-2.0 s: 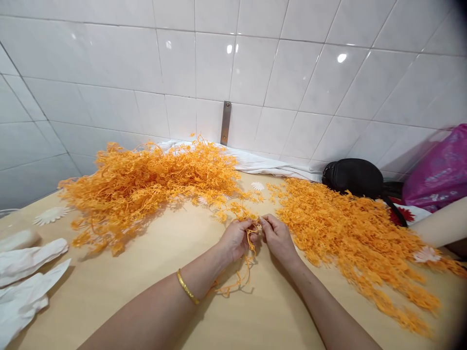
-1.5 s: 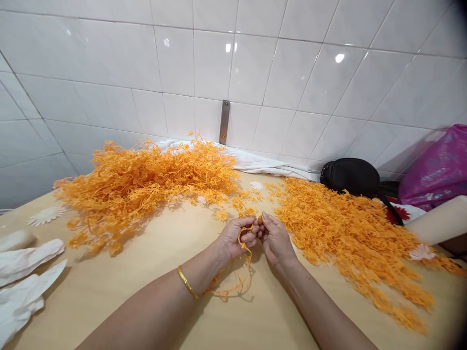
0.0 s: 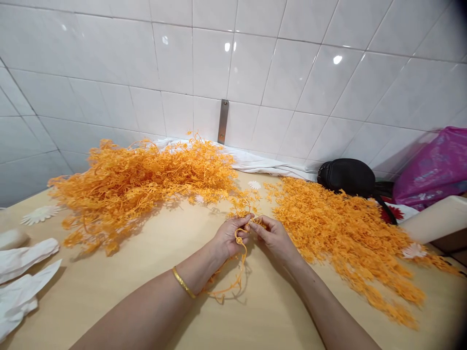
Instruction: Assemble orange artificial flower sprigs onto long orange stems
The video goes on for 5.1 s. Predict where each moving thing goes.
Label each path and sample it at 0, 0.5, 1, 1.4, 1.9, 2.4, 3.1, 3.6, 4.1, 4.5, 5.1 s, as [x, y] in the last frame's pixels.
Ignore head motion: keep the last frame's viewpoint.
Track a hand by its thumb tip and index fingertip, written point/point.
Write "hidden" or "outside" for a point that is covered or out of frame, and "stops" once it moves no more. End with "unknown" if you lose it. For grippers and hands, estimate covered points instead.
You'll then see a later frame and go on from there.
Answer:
long orange branched stem: [242, 260] [242, 259] [242, 259] [250, 259] [250, 262] [249, 263] [251, 263] [251, 262] [253, 263] [250, 265] [247, 261]
left hand: [250, 217]/[251, 218] [250, 216]/[249, 223] [249, 214]/[246, 223] [255, 220]/[253, 222] [253, 216]/[251, 224] [253, 219]/[250, 226] [254, 227]/[250, 230] [260, 224]/[255, 227] [262, 232]/[258, 234] [254, 225]/[251, 226] [254, 227]/[252, 227]
right hand: [253, 223]/[251, 229] [255, 226]/[253, 235] [285, 209]/[282, 213] [303, 211]/[308, 200] [256, 222]/[259, 230] unknown

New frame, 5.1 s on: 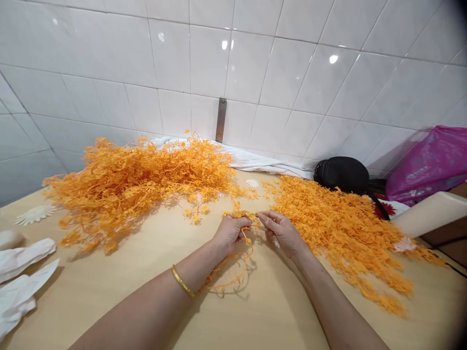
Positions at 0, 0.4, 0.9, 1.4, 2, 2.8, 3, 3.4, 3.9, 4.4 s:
long orange branched stem: [247, 258] [249, 262] [244, 259] [247, 260] [241, 259] [245, 262] [246, 264] [256, 280] [243, 258] [237, 249]
left hand: [253, 224]/[250, 224] [257, 229]/[253, 229] [253, 224]/[250, 222] [258, 224]/[255, 224] [256, 228]/[253, 228] [268, 231]/[265, 232] [273, 234]/[267, 235] [285, 249]/[278, 252] [253, 217]/[251, 221] [251, 220]/[247, 215]
right hand: [260, 216]/[258, 222] [254, 220]/[256, 230] [276, 210]/[278, 209] [254, 215]/[255, 224] [257, 216]/[254, 215] [263, 204]/[267, 215] [265, 202]/[271, 213] [283, 200]/[285, 210] [265, 208]/[270, 215] [256, 209]/[259, 216]

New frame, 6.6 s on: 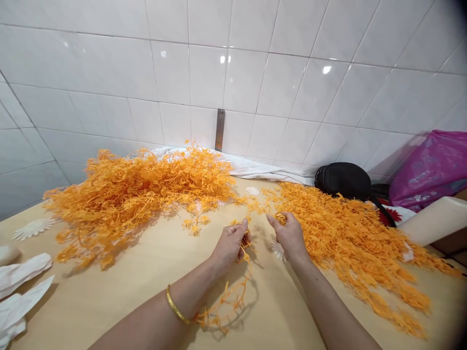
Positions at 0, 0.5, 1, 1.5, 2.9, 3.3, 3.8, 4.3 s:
long orange branched stem: [244, 272] [241, 272] [249, 269] [255, 277] [262, 291] [264, 295] [268, 287] [251, 281]
left hand: [250, 220]/[252, 241] [245, 217]/[246, 239] [252, 217]/[255, 237] [254, 230]/[254, 227] [239, 226]/[243, 232] [243, 227]/[244, 235] [245, 221]/[244, 227] [239, 215]/[240, 218]

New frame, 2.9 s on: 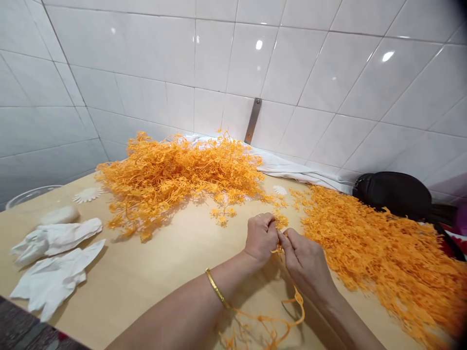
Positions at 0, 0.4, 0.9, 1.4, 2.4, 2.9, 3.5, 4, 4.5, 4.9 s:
long orange branched stem: [297, 299] [301, 305] [303, 296] [285, 286] [279, 284] [279, 287] [265, 281] [258, 272] [275, 275] [279, 292]
small orange flower sprig: hidden hidden hidden hidden [264, 272] [264, 272] [264, 272] [276, 262] [286, 242] hidden
left hand: [271, 225]/[275, 232] [275, 227]/[278, 236] [280, 221]/[277, 227] [273, 215]/[273, 217] [289, 237]/[284, 237] [284, 233]/[281, 234] [282, 224]/[285, 225] [271, 211]/[272, 214] [272, 211]/[275, 219] [285, 242]/[286, 250]
right hand: [281, 236]/[288, 252] [288, 241]/[299, 259] [312, 223]/[307, 225] [281, 240]/[272, 241] [296, 226]/[290, 226] [285, 234]/[285, 242] [309, 217]/[314, 225] [269, 268]/[272, 261] [288, 241]/[282, 242] [299, 227]/[294, 220]

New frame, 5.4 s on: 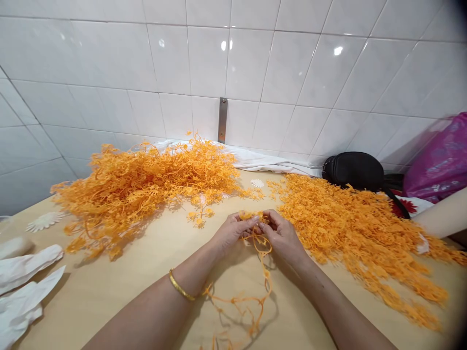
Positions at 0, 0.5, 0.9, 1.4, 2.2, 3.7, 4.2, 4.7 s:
long orange branched stem: [266, 280] [261, 281] [215, 277] [264, 274] [250, 278] [243, 287] [230, 285] [269, 305]
left hand: [261, 220]/[261, 223] [261, 222]/[257, 227] [258, 221]/[255, 226] [256, 221]/[254, 219] [261, 216]/[259, 227] [262, 226]/[259, 234] [262, 219]/[259, 228] [269, 217]/[263, 234]
right hand: [259, 222]/[258, 222] [253, 223]/[252, 223] [261, 217]/[262, 225] [264, 217]/[262, 213] [258, 219]/[256, 226] [255, 218]/[257, 224] [269, 205]/[274, 221] [266, 206]/[266, 221]

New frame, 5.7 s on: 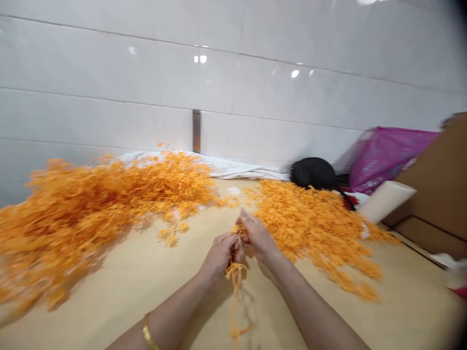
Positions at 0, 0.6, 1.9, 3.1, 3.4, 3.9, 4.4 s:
left hand: [240, 236]/[236, 248] [252, 239]/[246, 260] [436, 255]/[405, 246] [256, 195]/[252, 192] [260, 198]/[257, 201] [170, 181]/[176, 181] [165, 170]/[165, 165]
right hand: [240, 212]/[241, 225] [265, 200]/[264, 214] [229, 239]/[230, 237] [249, 222]/[246, 218] [246, 221]/[246, 218] [241, 222]/[239, 219] [240, 221]/[239, 222]

